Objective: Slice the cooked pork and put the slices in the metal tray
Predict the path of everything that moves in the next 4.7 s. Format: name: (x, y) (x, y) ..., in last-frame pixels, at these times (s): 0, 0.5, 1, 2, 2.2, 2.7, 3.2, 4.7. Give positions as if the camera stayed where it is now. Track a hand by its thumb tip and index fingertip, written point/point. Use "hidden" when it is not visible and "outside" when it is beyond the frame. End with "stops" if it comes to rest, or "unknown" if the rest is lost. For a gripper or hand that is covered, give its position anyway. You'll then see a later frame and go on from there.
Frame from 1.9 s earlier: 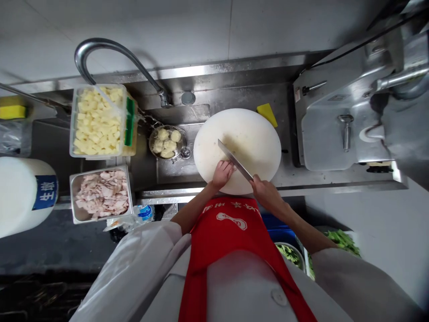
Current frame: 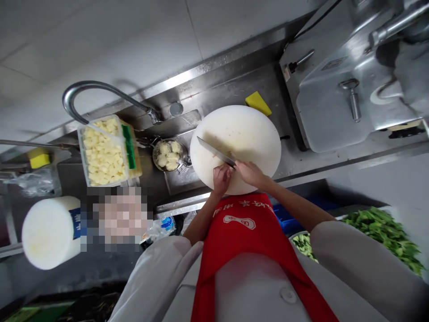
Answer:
steel cleaver: (218, 153) (239, 157) (244, 164) (232, 173) (235, 168) (231, 178) (236, 183) (222, 160)
piece of cooked pork: (230, 168) (229, 167) (228, 169) (222, 171) (222, 170) hidden hidden (211, 168)
left hand: (229, 172)/(229, 169) (229, 171)/(229, 170) (234, 173)/(226, 167) (223, 175)/(223, 172) (224, 176)/(224, 174) (224, 175)/(226, 174) (224, 175)/(225, 174) (212, 171)/(210, 166)
right hand: (236, 168)/(236, 168) (257, 177)/(260, 177) (260, 181)/(262, 182) (252, 189)/(253, 188) (254, 187)/(255, 186) (261, 201)/(257, 197) (261, 200)/(256, 199) (238, 175)/(240, 176)

